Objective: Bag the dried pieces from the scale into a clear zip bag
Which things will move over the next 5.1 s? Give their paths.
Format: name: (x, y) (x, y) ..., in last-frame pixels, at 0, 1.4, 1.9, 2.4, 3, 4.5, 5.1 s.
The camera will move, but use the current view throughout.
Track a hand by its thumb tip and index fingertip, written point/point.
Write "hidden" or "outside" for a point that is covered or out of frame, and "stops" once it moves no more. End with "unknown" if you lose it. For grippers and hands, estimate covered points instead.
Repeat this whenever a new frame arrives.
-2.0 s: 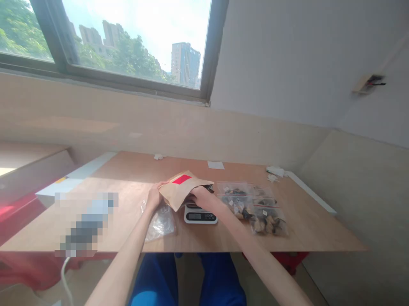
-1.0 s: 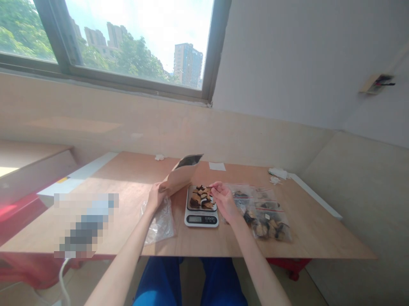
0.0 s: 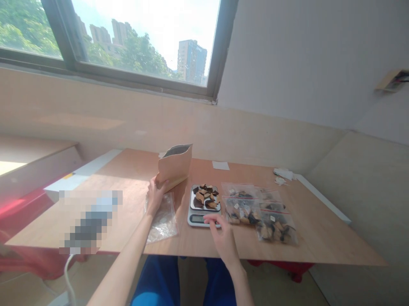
clear zip bag: (163, 220) (164, 222) (164, 235) (167, 193) (182, 197) (179, 203) (182, 204)
left hand: (167, 181)/(160, 176) (143, 180)/(143, 182) (147, 191)/(149, 196) (170, 207)/(165, 209) (172, 208)/(176, 210) (177, 197)/(173, 211) (179, 198)/(176, 212)
right hand: (212, 218)/(204, 219) (206, 242)/(200, 238) (179, 229)/(179, 215) (177, 217)/(168, 209) (172, 218)/(169, 210) (212, 204)/(214, 196) (220, 201)/(221, 199)

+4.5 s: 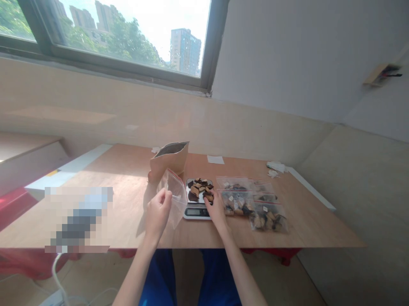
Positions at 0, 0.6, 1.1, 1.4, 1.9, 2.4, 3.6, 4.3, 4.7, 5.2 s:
left hand: (171, 192)/(167, 206) (174, 193)/(170, 206) (173, 194)/(170, 207) (179, 195)/(175, 206) (171, 196)/(168, 210) (174, 197)/(170, 210) (167, 198)/(166, 211) (174, 197)/(170, 209) (172, 198)/(171, 208) (169, 199)/(168, 210)
right hand: (207, 197)/(209, 190) (215, 195)/(215, 192) (220, 193)/(221, 191) (202, 185)/(203, 179) (208, 191)/(206, 180) (210, 191)/(206, 186) (203, 189)/(197, 180) (197, 180)/(196, 178) (196, 178)/(194, 173) (193, 183)/(186, 183)

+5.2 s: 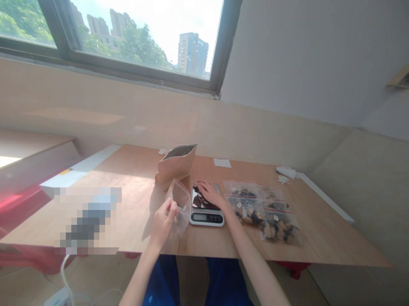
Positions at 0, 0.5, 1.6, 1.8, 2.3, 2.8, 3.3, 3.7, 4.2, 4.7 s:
clear zip bag: (179, 207) (183, 209) (184, 215) (182, 215) (175, 208) (176, 212) (177, 213) (195, 223) (204, 234) (208, 235)
bunch of dried brown pieces: (203, 198) (203, 197) (181, 210) (179, 211) (174, 214) (172, 210) (175, 211) (196, 231) (203, 239) (204, 238)
left hand: (176, 203)/(175, 214) (179, 203)/(177, 215) (177, 201)/(177, 212) (172, 200)/(173, 212) (167, 202)/(168, 212) (167, 212)/(168, 224) (166, 213)/(167, 224) (181, 217)/(184, 217) (187, 214)/(189, 216) (187, 218)/(189, 218)
right hand: (199, 186)/(192, 187) (197, 190)/(196, 190) (174, 188)/(178, 183) (175, 183)/(176, 182) (194, 207)/(189, 202) (192, 185)/(190, 187) (190, 211)/(188, 200) (209, 214)/(200, 215) (232, 220)/(224, 218) (237, 223)/(227, 221)

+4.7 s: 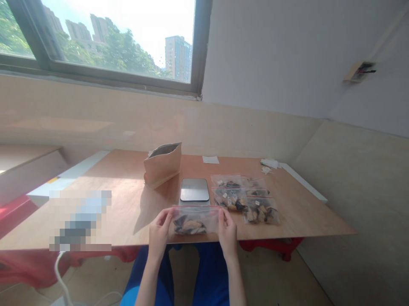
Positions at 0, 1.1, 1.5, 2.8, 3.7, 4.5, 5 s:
bunch of dried brown pieces: (190, 226) (190, 225) (191, 226) (192, 229) (194, 234) stops
left hand: (174, 210)/(177, 212) (176, 211)/(177, 212) (177, 211)/(179, 210) (182, 219)/(184, 218) (188, 221)/(188, 222) (191, 223)/(192, 223) (193, 221)/(193, 220)
right hand: (221, 210)/(213, 210) (214, 212)/(211, 211) (213, 212)/(210, 212) (204, 217)/(203, 217) (200, 220)/(198, 221) (197, 221)/(195, 222) (197, 219)/(196, 219)

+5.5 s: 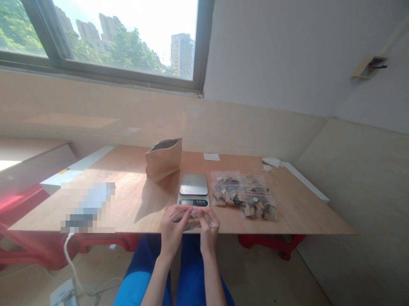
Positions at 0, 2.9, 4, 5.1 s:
brown paper pouch: (164, 160) (169, 165) stops
clear zip bag: (193, 219) (235, 207) (236, 207) (238, 205)
bunch of dried brown pieces: (193, 223) (235, 208) (235, 209) (239, 207)
left hand: (191, 210)/(190, 209) (155, 184)/(155, 181) (160, 186)/(156, 182) (157, 187)/(164, 186)
right hand: (200, 208)/(195, 212) (228, 199)/(225, 193) (228, 199)/(224, 194) (170, 150)/(169, 147)

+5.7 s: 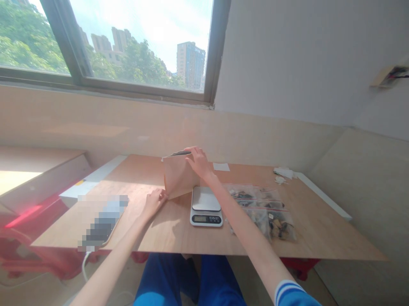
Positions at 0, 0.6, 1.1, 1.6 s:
clear zip bag: (254, 225) (251, 229) (228, 215) (189, 220)
left hand: (166, 195)/(167, 196) (161, 210)/(162, 207) (185, 214)/(188, 219) (190, 211)/(189, 223)
right hand: (188, 157)/(185, 152) (246, 213)/(247, 213) (226, 206)/(224, 212) (191, 212)/(190, 223)

